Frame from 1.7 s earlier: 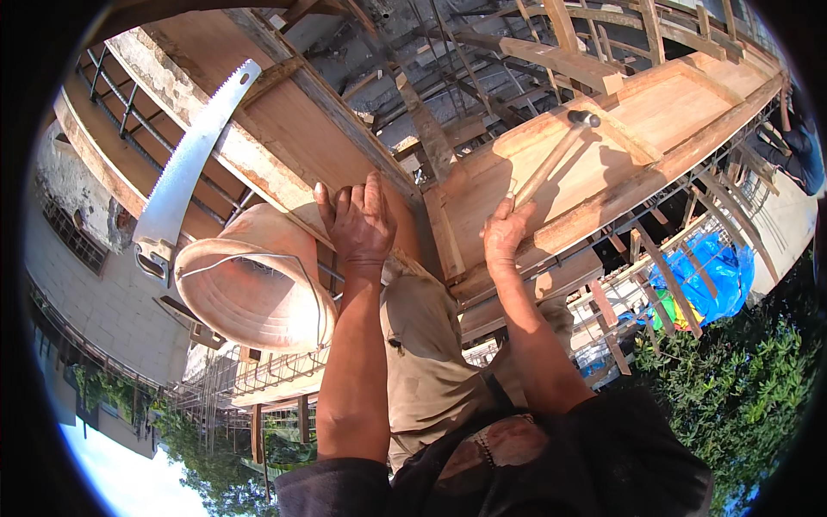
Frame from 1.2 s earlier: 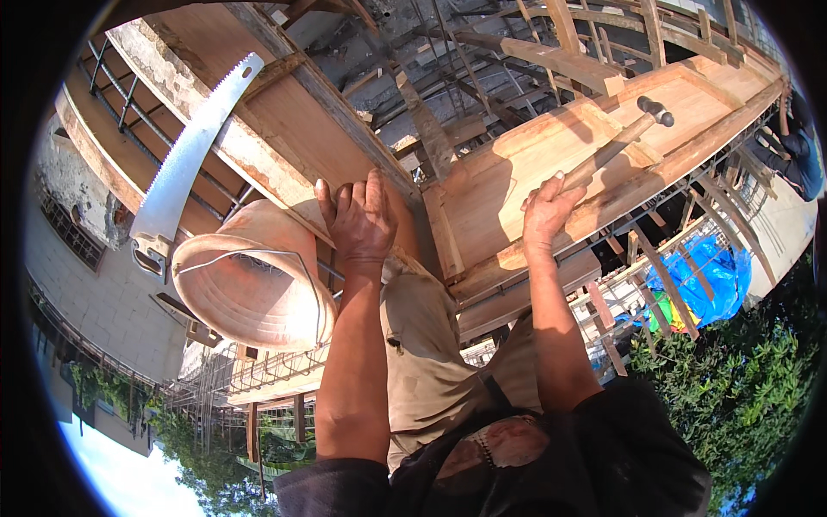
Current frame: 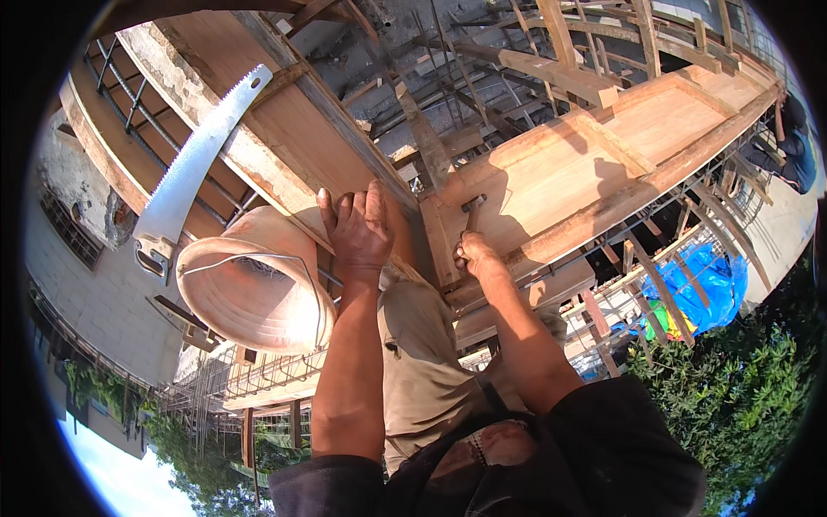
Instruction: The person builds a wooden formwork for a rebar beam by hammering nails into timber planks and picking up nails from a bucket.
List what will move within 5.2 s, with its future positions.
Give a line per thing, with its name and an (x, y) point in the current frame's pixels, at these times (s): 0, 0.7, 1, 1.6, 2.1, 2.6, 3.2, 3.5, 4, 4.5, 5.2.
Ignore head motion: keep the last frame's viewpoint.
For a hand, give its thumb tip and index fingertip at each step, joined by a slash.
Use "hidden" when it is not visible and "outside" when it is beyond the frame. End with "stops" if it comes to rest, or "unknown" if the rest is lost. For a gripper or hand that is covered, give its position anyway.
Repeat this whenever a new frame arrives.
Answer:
wooden-handled hammer: (470, 225) (530, 142) (494, 199) (571, 205) (529, 241) (504, 245) (494, 237) (502, 233) (540, 214) (588, 184) (663, 145)
left hand: (375, 203)/(372, 186) (370, 205)/(368, 190) (373, 202)/(370, 185) (400, 210)/(395, 196) (454, 226)/(454, 219) (446, 239)/(445, 234) (447, 242)/(446, 236) (448, 243)/(447, 237) (443, 240)/(439, 235) (412, 203)/(408, 200) (373, 218)/(369, 212)
right hand: (498, 203)/(494, 209) (523, 163)/(522, 175) (503, 205)/(501, 213) (554, 253)/(549, 252) (519, 299)/(516, 297) (503, 291)/(497, 282) (489, 288)/(502, 260) (491, 282)/(507, 254) (521, 272)/(541, 244) (562, 253)/(578, 225) (616, 197)/(615, 197)

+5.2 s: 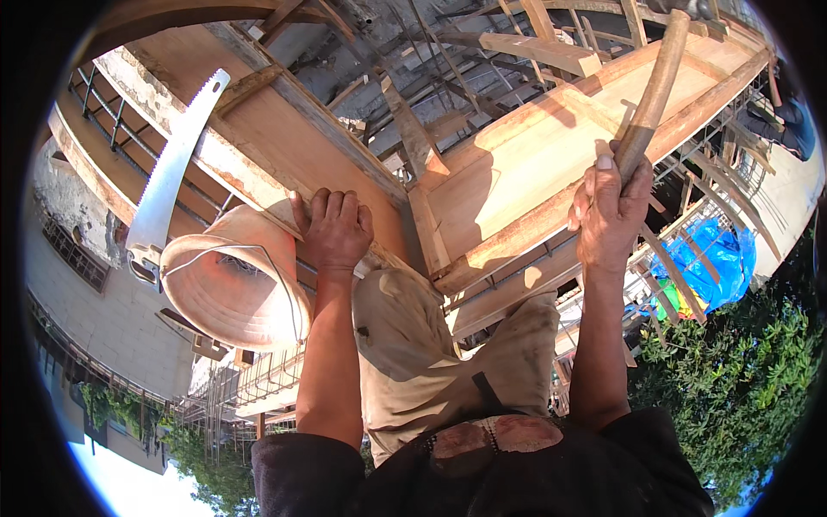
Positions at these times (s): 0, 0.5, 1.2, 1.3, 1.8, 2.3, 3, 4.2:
wooden-handled hammer: (653, 97) (631, 82) (456, 244) (459, 242) (459, 247) (485, 218) (481, 227) (501, 199)
right hand: (606, 157)/(606, 159) (600, 139)/(592, 153) (486, 233)/(489, 237) (482, 234)/(482, 242) (488, 229)/(484, 240) (497, 230)/(490, 239) (486, 229)/(480, 238) (513, 220)/(506, 234)

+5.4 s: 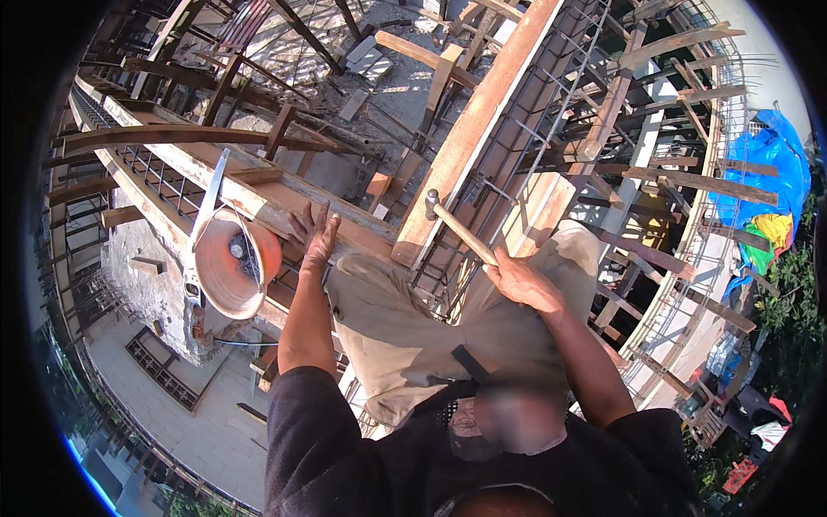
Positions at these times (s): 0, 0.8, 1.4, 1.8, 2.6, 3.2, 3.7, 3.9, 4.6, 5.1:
wooden-handled hammer: (465, 235) (583, 224) (595, 229) (590, 224) (578, 224) (591, 219) (583, 224) stops
left hand: (340, 217)/(326, 203) (423, 241)/(394, 212) (420, 241)/(389, 207) (422, 239)/(395, 210) (411, 233)/(383, 198) (384, 242)/(365, 212) (383, 242)/(366, 226) (385, 245)/(368, 227) (390, 242)/(374, 229) (390, 242)/(375, 230)
right hand: (490, 268)/(500, 261) (564, 275)/(567, 268) (566, 260)/(571, 262) (564, 256)/(567, 260) (560, 253)/(561, 256) stops

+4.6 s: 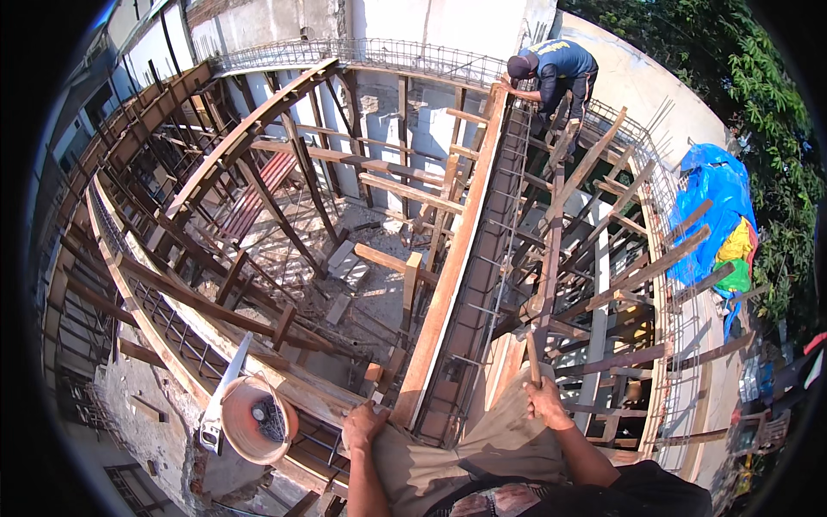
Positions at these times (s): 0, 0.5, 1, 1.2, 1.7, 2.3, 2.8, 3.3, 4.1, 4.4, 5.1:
left hand: (387, 411)/(373, 404) (387, 412)/(374, 405) (388, 411)/(373, 406) (387, 411)/(373, 405) (387, 411)/(372, 404) (386, 410)/(369, 403) (386, 410)/(371, 405) (388, 410)/(374, 407) (384, 411)/(369, 402) (383, 409)/(368, 400) (331, 432)/(331, 426)
right hand: (525, 385)/(531, 387) (524, 385)/(531, 387) (525, 385)/(531, 387) (524, 385)/(531, 387) (523, 385)/(529, 388) (523, 384)/(529, 387) (524, 385)/(530, 387) (526, 384)/(533, 386) (524, 385)/(529, 388) (525, 383)/(531, 386) (531, 368)/(537, 371)

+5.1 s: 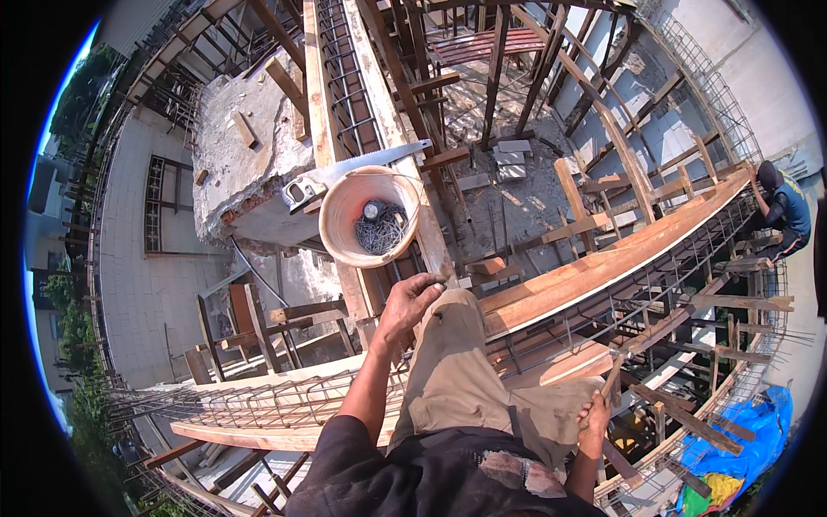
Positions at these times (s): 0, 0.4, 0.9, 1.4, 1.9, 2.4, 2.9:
wooden-handled hammer: (610, 383) (613, 369) (609, 372) (609, 375) (606, 371) stops
orange plastic bucket: (370, 216) (370, 216) (370, 216) (370, 216) (370, 216) (370, 240) (373, 245)
small round tape measure: (372, 211) (372, 211) (371, 224) (370, 239) (371, 247) (374, 258) (374, 258)
left hand: (434, 288)/(436, 281) (359, 220)/(358, 213) (382, 225)/(375, 204) (377, 233)/(379, 231) (398, 228)/(384, 205) (400, 247)/(393, 227) (387, 247)/(383, 225)

